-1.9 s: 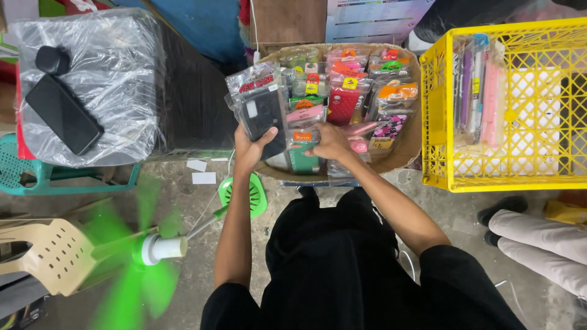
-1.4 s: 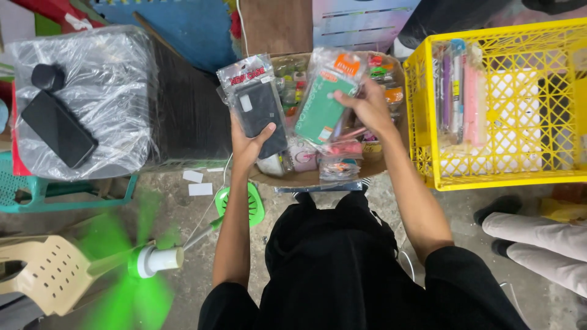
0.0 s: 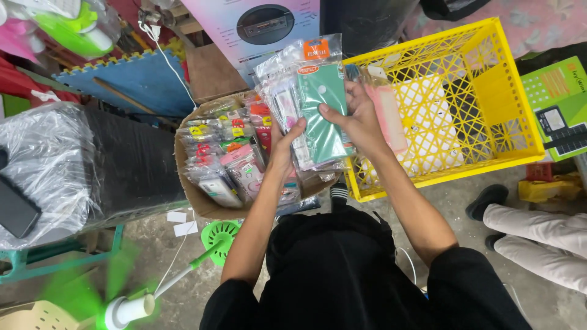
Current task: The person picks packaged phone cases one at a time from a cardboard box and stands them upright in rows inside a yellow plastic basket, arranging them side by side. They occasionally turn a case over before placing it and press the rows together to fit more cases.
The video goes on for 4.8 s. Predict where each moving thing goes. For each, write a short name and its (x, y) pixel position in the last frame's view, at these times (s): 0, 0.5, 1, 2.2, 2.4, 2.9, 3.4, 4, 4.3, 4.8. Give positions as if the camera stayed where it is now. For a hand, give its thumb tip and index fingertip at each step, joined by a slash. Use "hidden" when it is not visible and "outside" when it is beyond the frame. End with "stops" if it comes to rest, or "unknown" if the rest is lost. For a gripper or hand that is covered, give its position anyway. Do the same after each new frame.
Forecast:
green phone case with orange tag: (323, 110) (405, 76) (426, 113) (479, 102) (493, 99) stops
dark teal phone case: hidden (327, 113) (331, 106) (425, 77) (443, 86) (410, 105) (408, 109) (407, 113) stops
black dotted phone case: hidden hidden hidden hidden hidden hidden (366, 99) (449, 75) (409, 111) (412, 111)
lavender phone case: hidden hidden hidden hidden hidden (358, 112) (348, 109) (354, 107) (358, 110) (383, 109)
butterfly print phone case: (289, 119) (298, 120) (306, 117) (345, 113) (338, 112) (334, 123) (328, 122) (327, 121) (332, 120) (346, 123)
left hand: (303, 122)/(285, 100) (311, 113)/(298, 94) (315, 107)/(306, 94) (346, 105)/(321, 89) (339, 103)/(316, 88) (325, 114)/(333, 108) (319, 109)/(333, 101) (312, 109)/(323, 99) (319, 107)/(331, 101) (337, 112)/(347, 104)
right hand: (322, 108)/(332, 84) (379, 81)/(391, 62) (396, 105)/(409, 90) (421, 88)/(433, 72) (439, 90)/(461, 61) (404, 108)/(408, 115) (409, 95)/(400, 81) (453, 79)/(458, 72) (409, 112)/(412, 108) (396, 112)/(399, 111)

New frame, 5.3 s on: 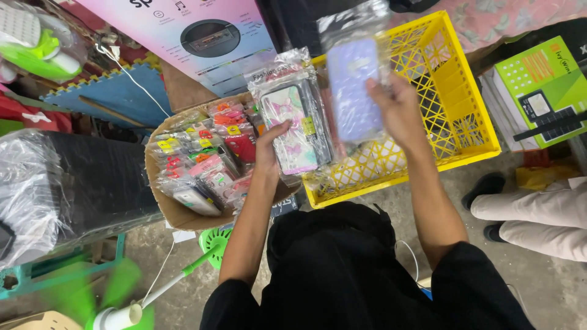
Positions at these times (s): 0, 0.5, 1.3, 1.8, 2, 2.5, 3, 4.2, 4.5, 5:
lavender phone case: (355, 89) (360, 104) (361, 107) (362, 110) (362, 110) (362, 110) hidden hidden hidden hidden
butterfly print phone case: (290, 129) (288, 128) (327, 108) (387, 78) (373, 100) (367, 107) hidden hidden hidden hidden
black phone case with red header: (316, 119) (316, 114) (304, 126) (307, 117) (308, 118) (314, 117) (365, 87) hidden hidden (362, 106)
basketball print phone case: hidden hidden hidden hidden hidden hidden (315, 118) (331, 112) (360, 94) (370, 101)
left hand: (285, 125)/(291, 122) (279, 127)/(286, 119) (295, 133)/(310, 114) (293, 125)/(297, 116) (297, 124)/(301, 109) (310, 122)/(311, 106) (307, 121)/(304, 113) (323, 103)/(317, 85) (324, 107)/(314, 80) (352, 177)/(356, 116)
right hand: (368, 84)/(363, 80) (357, 107)/(368, 97) (332, 117)/(338, 98) (380, 87)/(402, 65) (370, 107)/(388, 87) (355, 106)/(368, 82) (368, 92)/(380, 72) (348, 118)/(350, 89) (368, 108)/(377, 71) (363, 128)/(376, 93)

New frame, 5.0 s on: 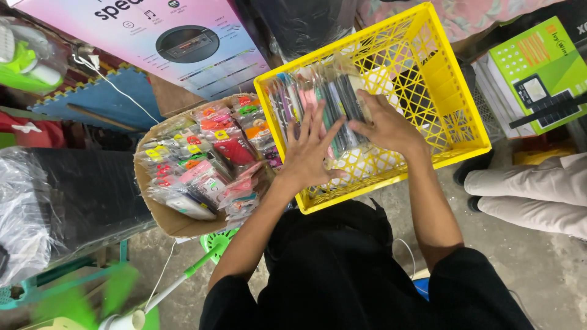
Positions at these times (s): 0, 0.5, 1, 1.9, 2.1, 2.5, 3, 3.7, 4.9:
pink ring-holder phone case: (211, 183) (211, 183) (211, 183) (183, 201) (191, 199) (196, 206) (203, 208) (142, 193) (113, 220)
navy patterned phone case: hidden hidden hidden hidden hidden (144, 200) (144, 200) hidden (163, 203)
left hand: (343, 180)/(343, 117) (342, 161)/(343, 114) (346, 170)/(340, 116) (176, 191)/(167, 174) (175, 195)/(165, 173) (180, 217)/(185, 207) (183, 218)/(177, 208) (150, 204)/(143, 190) (121, 225)/(117, 218)
right hand: (352, 128)/(364, 91) (355, 153)/(356, 88) (363, 164)/(368, 88) (180, 194)/(175, 173) (189, 181)/(184, 165) (207, 169)/(202, 155) (222, 188)/(209, 182) (155, 192)/(149, 174) (167, 192)/(170, 185)

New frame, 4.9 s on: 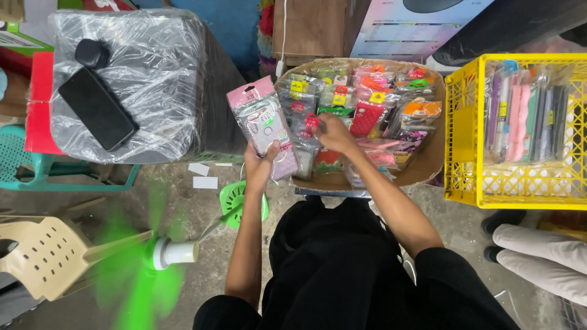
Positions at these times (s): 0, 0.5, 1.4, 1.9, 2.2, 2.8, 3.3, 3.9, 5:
pink ring-holder phone case: (266, 133) (266, 131) (281, 120) (310, 112) (302, 113) (296, 110) (359, 89) (429, 69) (516, 68)
navy patterned phone case: (306, 138) (313, 129) (349, 125) (350, 130) (336, 146) (328, 150) stops
blue phone case with white sticker: hidden hidden hidden hidden hidden (368, 116) (379, 134) (464, 107) outside
left hand: (277, 142)/(269, 132) (278, 140)/(269, 130) (291, 129)/(282, 117) (317, 123)/(309, 108) (309, 123)/(301, 109) (305, 120)/(293, 105) (370, 141)/(361, 106) (458, 113)/(440, 86) (534, 113)/(518, 93)
right hand: (314, 129)/(316, 123) (320, 122)/(323, 107) (387, 98)/(388, 85) (386, 102)/(388, 91) (357, 121)/(359, 109) (400, 83)/(416, 58) (414, 75)/(427, 52) (475, 113)/(501, 78) outside

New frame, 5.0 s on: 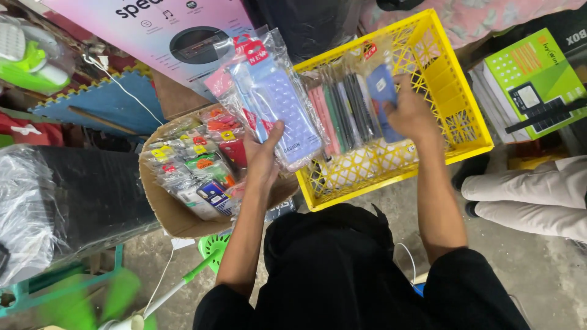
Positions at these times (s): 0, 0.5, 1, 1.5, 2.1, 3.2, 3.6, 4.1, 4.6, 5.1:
pink ring-holder phone case: (234, 103) (280, 99) (295, 107) (318, 109) (359, 106) (424, 86) (433, 79) (433, 79) hidden hidden
blue phone case with white sticker: (385, 101) (376, 102) (367, 102) stops
lavender textured phone case: (289, 117) (327, 116) (413, 76) (393, 88) (374, 100) stops
light blue phone case: (255, 110) (291, 103) (316, 101) (339, 101) (397, 90) (380, 97) stops
hot pink cartoon phone case: hidden hidden hidden hidden (313, 104) (340, 107) (368, 101) (416, 86) (392, 95) (386, 91)
left hand: (281, 126)/(269, 112) (319, 127)/(302, 108) (318, 124)/(305, 106) (338, 132)/(316, 104) (343, 119)/(323, 96) (340, 111)/(324, 92) (368, 102)/(357, 78) (328, 130)/(287, 95) (334, 151)/(275, 111) (338, 150)/(276, 109)
right hand: (386, 104)/(395, 79) (364, 103)/(372, 77) (414, 81)/(431, 56) (380, 96)/(381, 75) (404, 102)/(418, 79) (407, 98)/(417, 75) (388, 110)/(387, 90) (419, 94)/(424, 76) (383, 97)/(390, 91) (379, 163)/(382, 80)

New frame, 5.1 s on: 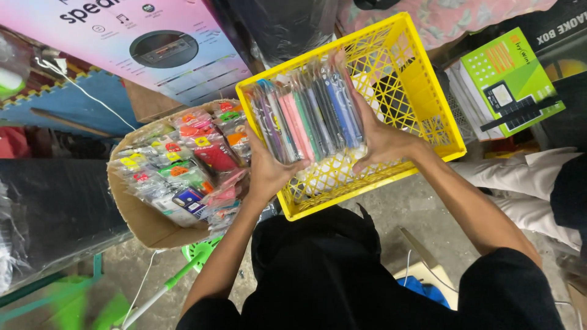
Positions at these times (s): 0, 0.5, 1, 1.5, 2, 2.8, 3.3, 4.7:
hot pink cartoon phone case: (358, 99) (347, 87) (349, 89) (352, 92) (354, 95) (361, 96) (354, 94) (331, 111)
left hand: (311, 162)/(243, 121) (310, 180)/(273, 121) (299, 167)/(268, 124) (303, 166)/(269, 126) (295, 170)/(261, 130) (283, 173)/(268, 132) (284, 174)/(265, 136) (201, 195)/(177, 166)
right hand: (353, 174)/(353, 88) (338, 156)/(328, 89) (330, 174)/(304, 114) (309, 160)/(298, 103) (300, 156)/(267, 128) (360, 144)/(364, 85) (349, 151)/(348, 79) (229, 173)/(236, 155)

